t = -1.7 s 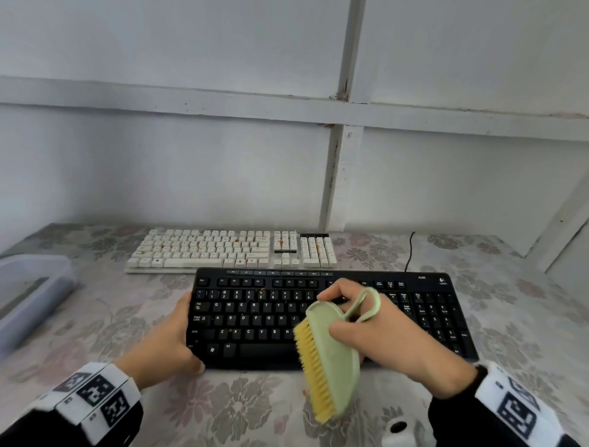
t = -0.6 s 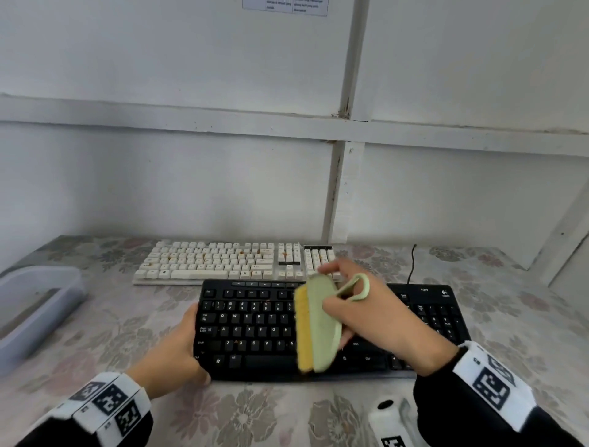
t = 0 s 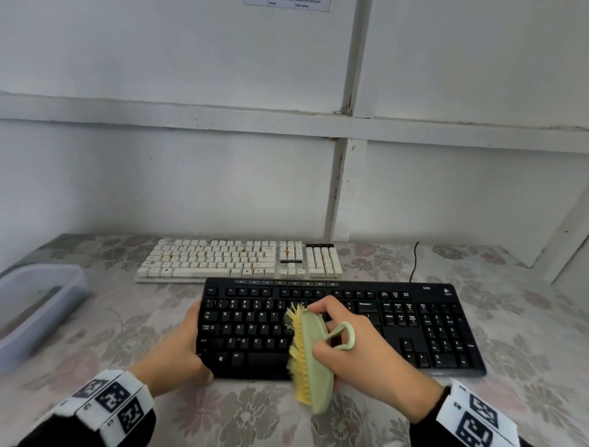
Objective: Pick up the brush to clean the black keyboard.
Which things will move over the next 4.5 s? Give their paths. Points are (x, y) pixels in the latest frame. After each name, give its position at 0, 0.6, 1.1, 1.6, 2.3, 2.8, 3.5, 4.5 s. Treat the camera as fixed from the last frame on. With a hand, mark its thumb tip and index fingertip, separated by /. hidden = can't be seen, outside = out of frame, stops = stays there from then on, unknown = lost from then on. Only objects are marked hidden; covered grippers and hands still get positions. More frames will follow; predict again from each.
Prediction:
green brush with yellow bristles: (312, 358) (301, 296) (300, 378) (299, 316) (298, 291) (288, 347) (285, 324) (271, 322)
right hand: (315, 341)/(301, 314) (307, 282)/(300, 254) (302, 350)/(285, 326) (301, 296)/(294, 274) (306, 273)/(298, 249) (290, 324)/(278, 302) (288, 306)/(280, 285) (273, 303)/(266, 280)

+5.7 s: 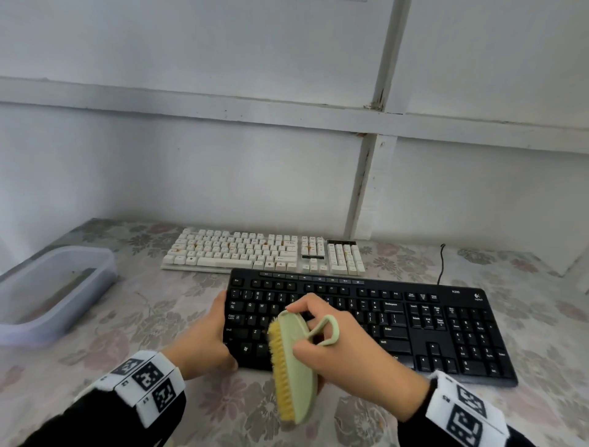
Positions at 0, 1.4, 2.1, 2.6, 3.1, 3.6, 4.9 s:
green brush with yellow bristles: (293, 366) (280, 318) (280, 287) (266, 324) (272, 285) (267, 349) (257, 314)
right hand: (296, 339)/(280, 314) (281, 307)/(278, 278) (288, 273)/(284, 247) (266, 312)/(262, 286) (277, 271)/(275, 247) (266, 320)/(258, 296) (256, 299)/(253, 273)

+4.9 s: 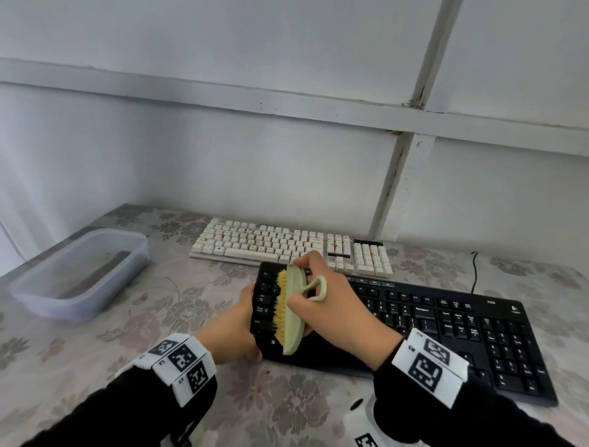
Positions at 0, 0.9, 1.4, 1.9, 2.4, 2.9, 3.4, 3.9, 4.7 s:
green brush with yellow bristles: (291, 309) (280, 315) (285, 282) (304, 342) (321, 256) (303, 266) (303, 264) (293, 261) (401, 277)
left hand: (262, 350)/(264, 278) (275, 342)/(266, 278) (268, 343)/(264, 276) (271, 347)/(267, 280) (259, 354)/(266, 279) stops
right hand: (290, 294)/(288, 268) (282, 302)/(276, 275) (291, 271)/(289, 244) (307, 311)/(289, 283) (324, 228)/(316, 227) (306, 238)/(313, 252) (316, 245)/(317, 256) (303, 245)/(303, 255) (416, 257)/(412, 266)

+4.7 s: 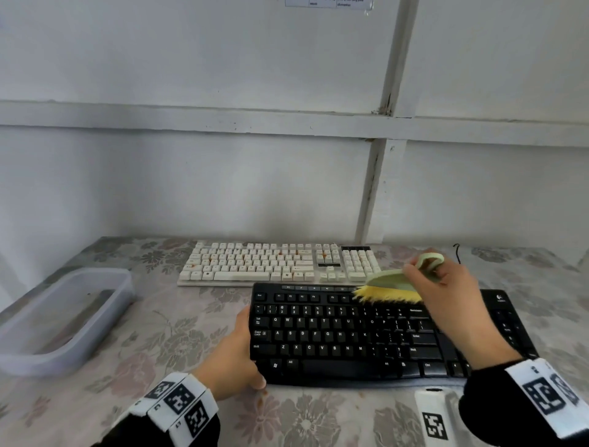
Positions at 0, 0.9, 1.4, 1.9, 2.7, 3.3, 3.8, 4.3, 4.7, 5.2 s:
green brush with yellow bristles: (394, 284) (325, 278) (313, 292) (307, 296) (358, 291) (408, 296) (453, 294) (487, 280) (268, 308) (277, 305)
left hand: (263, 381)/(262, 302) (266, 378)/(264, 301) (268, 370)/(263, 300) (271, 368)/(263, 300) (266, 374)/(266, 302) (264, 381)/(268, 305) (267, 376)/(269, 306) (271, 377)/(269, 306) (276, 372)/(265, 304) (272, 369)/(262, 301)
right hand: (406, 263)/(404, 272) (331, 269)/(325, 275) (317, 281)/(315, 285) (310, 285)/(307, 290) (363, 282)/(362, 288) (422, 287)/(423, 295) (473, 280)/(474, 290) (496, 266)/(495, 274) (267, 297)/(266, 289) (279, 297)/(276, 295)

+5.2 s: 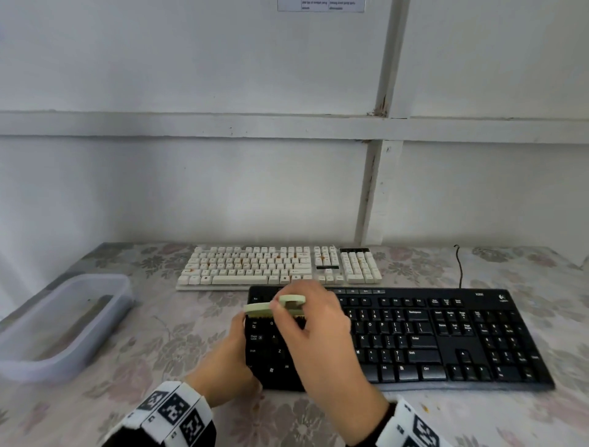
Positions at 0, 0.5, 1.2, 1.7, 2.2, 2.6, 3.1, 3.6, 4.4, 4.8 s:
green brush with yellow bristles: (269, 308) (280, 312) (346, 317) (335, 316) (378, 313) (414, 315) (433, 312) (478, 315) (502, 319) (556, 313)
black keyboard: (390, 336) (390, 337) (390, 338) (390, 339) (388, 340) (388, 340) (386, 340) (381, 340) stops
left hand: (267, 372)/(258, 304) (264, 374)/(260, 305) (259, 380)/(262, 305) (260, 384)/(261, 309) (258, 384)/(260, 309) (261, 379)/(265, 309) (265, 376)/(264, 307) (259, 383)/(267, 315) (258, 385)/(262, 310) (256, 386)/(262, 310)
right hand: (271, 300)/(267, 298) (283, 307)/(279, 309) (348, 317)/(347, 316) (340, 318)/(338, 322) (383, 312)/(384, 307) (425, 309)/(425, 314) (449, 308)/(452, 317) (496, 309)/(496, 312) (524, 313)/(525, 314) (584, 306)/(585, 308)

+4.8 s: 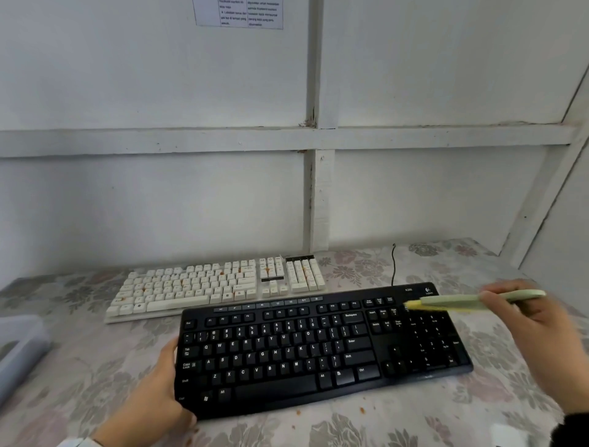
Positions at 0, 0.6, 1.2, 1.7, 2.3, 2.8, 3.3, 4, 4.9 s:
green brush with yellow bristles: (462, 301) (359, 317) (184, 373) (215, 357) (218, 357) (245, 352) (288, 350) (329, 340) (413, 334)
left hand: (193, 418)/(196, 334) (201, 411)/(199, 331) (206, 394)/(190, 331) (200, 401)/(194, 328) (200, 403)/(199, 331) (197, 402)/(195, 329) (191, 419)/(195, 334) (189, 418)/(194, 335) (193, 411)/(194, 334)
right hand: (482, 292)/(482, 295) (361, 316)/(364, 315) (179, 379)/(186, 372) (222, 366)/(222, 361) (222, 367)/(224, 361) (254, 362)/(252, 352) (299, 360)/(293, 352) (338, 342)/(344, 343) (428, 326)/(429, 330)

